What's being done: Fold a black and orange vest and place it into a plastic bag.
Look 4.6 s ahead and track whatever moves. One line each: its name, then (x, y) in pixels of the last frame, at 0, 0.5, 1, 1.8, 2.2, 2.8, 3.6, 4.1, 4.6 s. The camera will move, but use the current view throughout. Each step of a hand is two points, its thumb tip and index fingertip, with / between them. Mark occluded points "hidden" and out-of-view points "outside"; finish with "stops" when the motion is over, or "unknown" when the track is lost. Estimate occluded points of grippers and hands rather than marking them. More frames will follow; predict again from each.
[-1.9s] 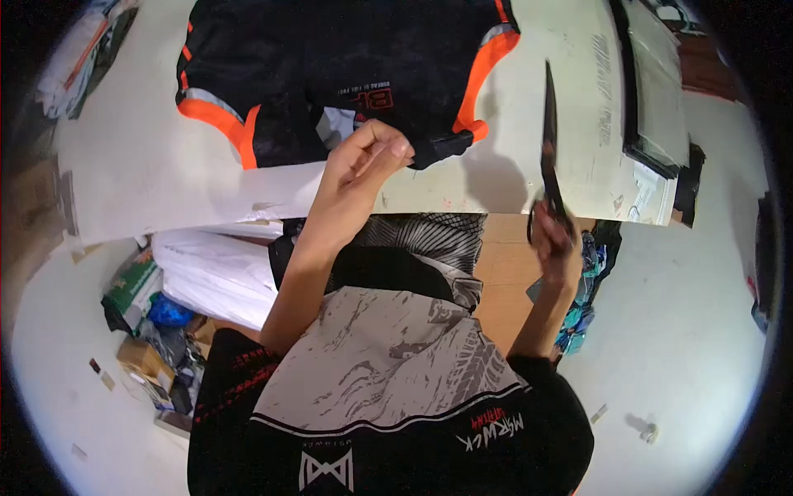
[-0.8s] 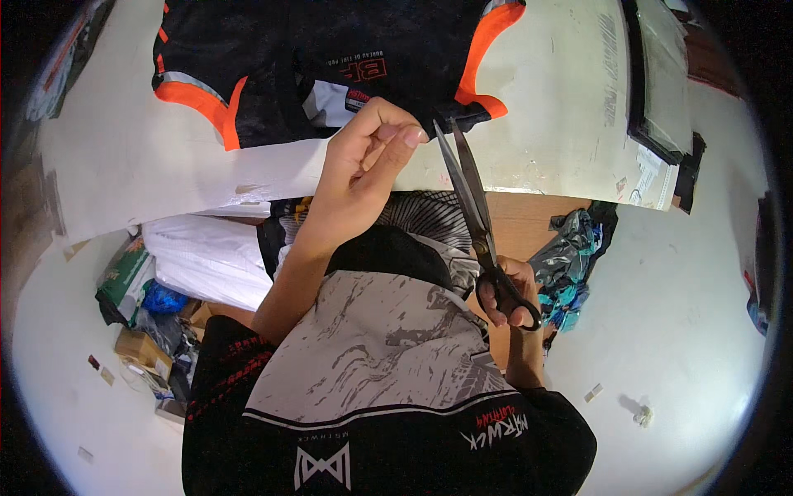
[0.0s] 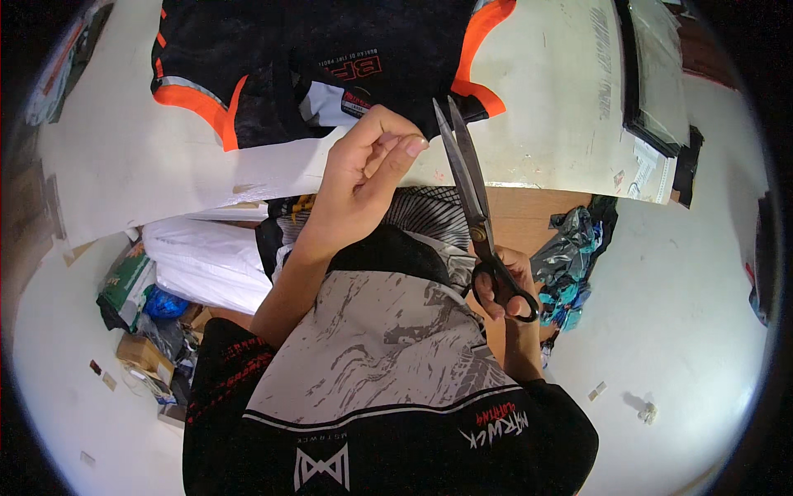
black and orange vest: (325, 42) (325, 35) (327, 30) (328, 37) (327, 37) (325, 36) (317, 28) outside (318, 17)
large black-handled scissors: (478, 229) (542, 193) (529, 212) (473, 228) (471, 229) (468, 231) (561, 176) (579, 124) (580, 131)
left hand: (419, 143)/(416, 145) (419, 147)/(412, 151) (426, 156)/(423, 152) (426, 164)/(420, 168) (426, 162)/(419, 165) (424, 167)/(423, 170) (452, 176)/(508, 134) (250, 117)/(228, 102) (282, 189)/(264, 184)
right hand: (518, 311)/(490, 283) (539, 237)/(532, 241) (563, 297)/(521, 268) (540, 301)/(486, 291) (540, 300)/(482, 290) (532, 296)/(489, 293) (546, 219)/(546, 210) (563, 151)/(581, 145) (486, 166)/(493, 162)

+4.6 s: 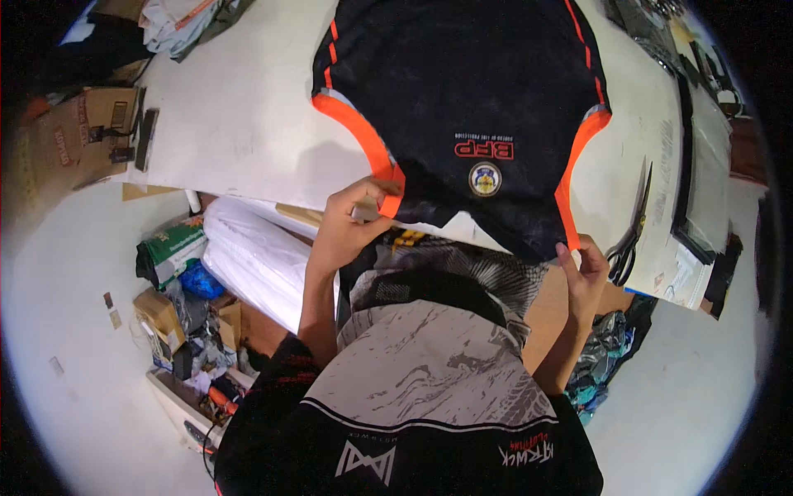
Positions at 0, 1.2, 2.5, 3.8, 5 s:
black and orange vest: (465, 87) (471, 66) (413, 27) (433, 61) (416, 68)
left hand: (395, 218)/(384, 208) (396, 239)/(385, 247) (314, 138)/(297, 107) (271, 108)/(270, 111) (260, 135)/(251, 126)
right hand: (557, 249)/(564, 246) (553, 255)/(559, 236) (573, 69)/(583, 48) (608, 124)/(601, 115) (594, 164)/(594, 156)

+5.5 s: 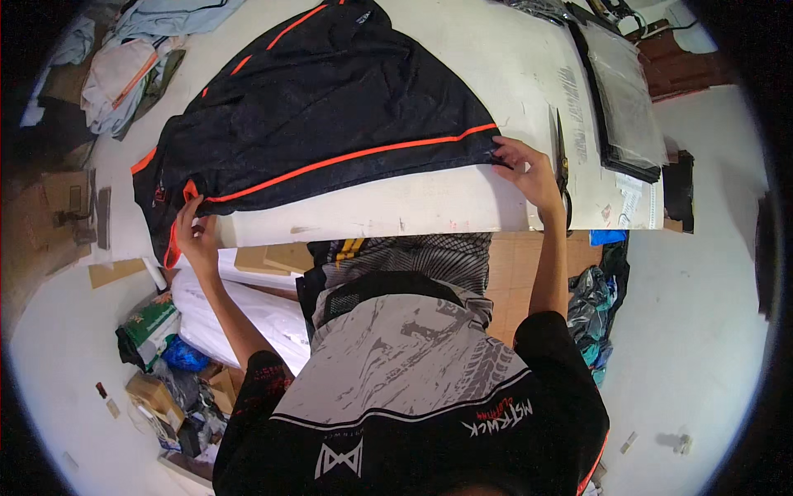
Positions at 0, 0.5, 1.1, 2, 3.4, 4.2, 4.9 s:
black and orange vest: (320, 112) (301, 117) outside outside (360, 87) (386, 118) (397, 114)
right hand: (497, 170)/(495, 141) (488, 153)/(490, 123) unknown

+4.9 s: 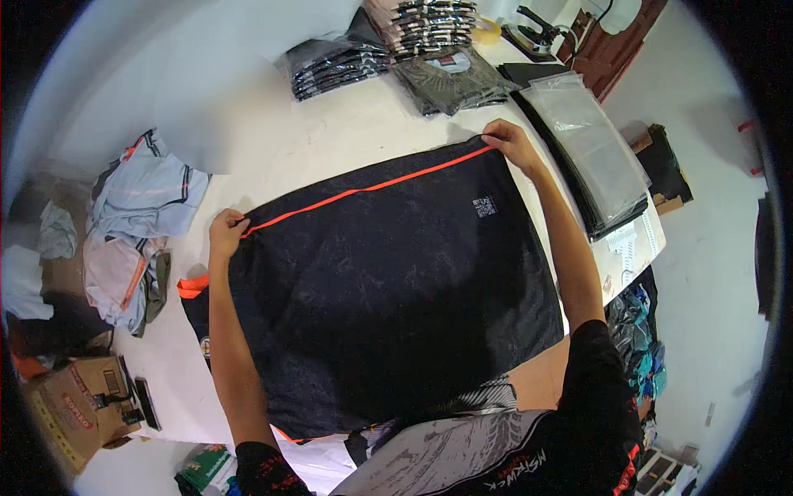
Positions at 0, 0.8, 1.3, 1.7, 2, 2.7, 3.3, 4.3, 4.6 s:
black and orange vest: (384, 288) (385, 292) (384, 282) (364, 284) (364, 284) (364, 284) (329, 286) (300, 298) (324, 283)
left hand: (245, 222)/(238, 216) (241, 223)/(240, 216) (284, 218)/(266, 198) (286, 220)/(260, 201) (295, 207)/(268, 189) (226, 324)/(233, 329) (219, 337)/(228, 321) (212, 363)/(194, 360) (227, 337)/(198, 331)
right hand: (480, 140)/(482, 138) (472, 169)/(463, 149) (446, 170)/(450, 147) (460, 148)/(467, 129) (442, 156)/(451, 127) (305, 212)/(303, 206) (207, 237)/(210, 219) (203, 271)/(196, 255) (357, 229)/(344, 198)

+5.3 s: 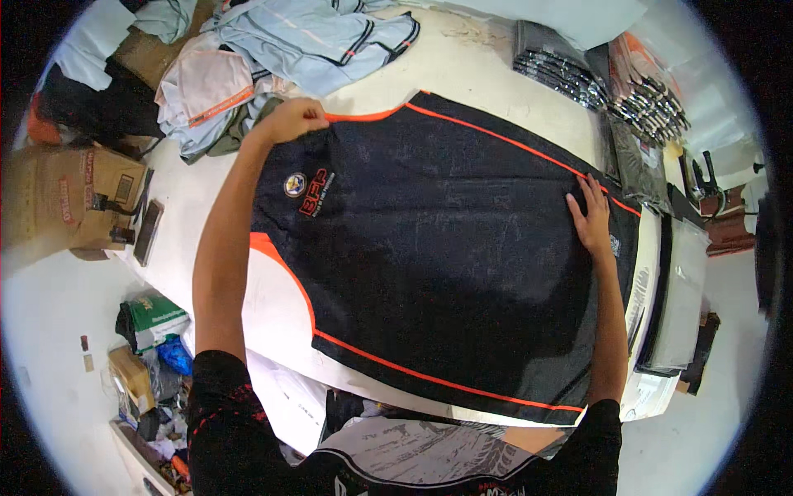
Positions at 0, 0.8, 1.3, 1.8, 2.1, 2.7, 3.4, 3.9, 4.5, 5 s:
black and orange vest: (446, 242) (453, 241) (453, 241) (453, 241) (453, 241) (444, 241) (426, 239) (439, 237) stops
left hand: (323, 127)/(319, 123) (381, 138)/(363, 107) (352, 251)/(328, 220) (310, 289)/(300, 275) (306, 265)/(297, 247) (314, 273)/(291, 251) (293, 271)/(273, 248) (302, 273)/(282, 250) (336, 207)/(306, 174) (299, 170)/(287, 141)
right hand: (569, 198)/(581, 177) (571, 196)/(587, 182) (578, 256)/(595, 237) (441, 208)/(442, 198) (367, 128)/(367, 117) (343, 110)/(348, 108) (356, 95)/(363, 95) (399, 95)/(409, 81) (470, 124)/(494, 94) (480, 156)/(488, 121)

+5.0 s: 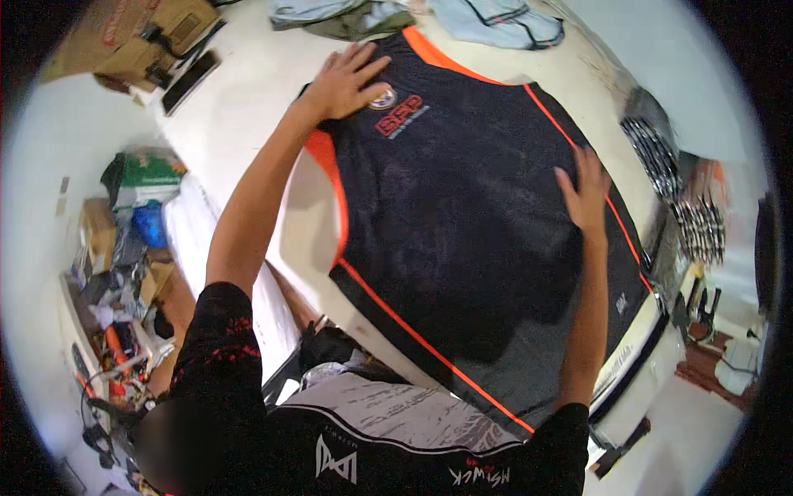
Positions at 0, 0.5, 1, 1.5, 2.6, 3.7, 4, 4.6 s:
large black-handled scissors: (581, 405) (581, 405) (581, 405) (581, 405) (582, 401) (389, 356) (389, 355) (381, 344)
left hand: (384, 92)/(385, 59) (334, 154)/(326, 118) (373, 270)/(369, 226) (380, 326)/(392, 302) (332, 280)/(327, 270) (334, 274)/(331, 271) (332, 273)/(331, 271) (325, 274)/(329, 270)
right hand: (554, 171)/(575, 147) (546, 315)/(578, 301) (493, 366)/(530, 353) (467, 400)/(501, 377) (557, 415)/(568, 414) (394, 392)/(406, 391) (398, 399)/(413, 398) (393, 387)/(407, 388)

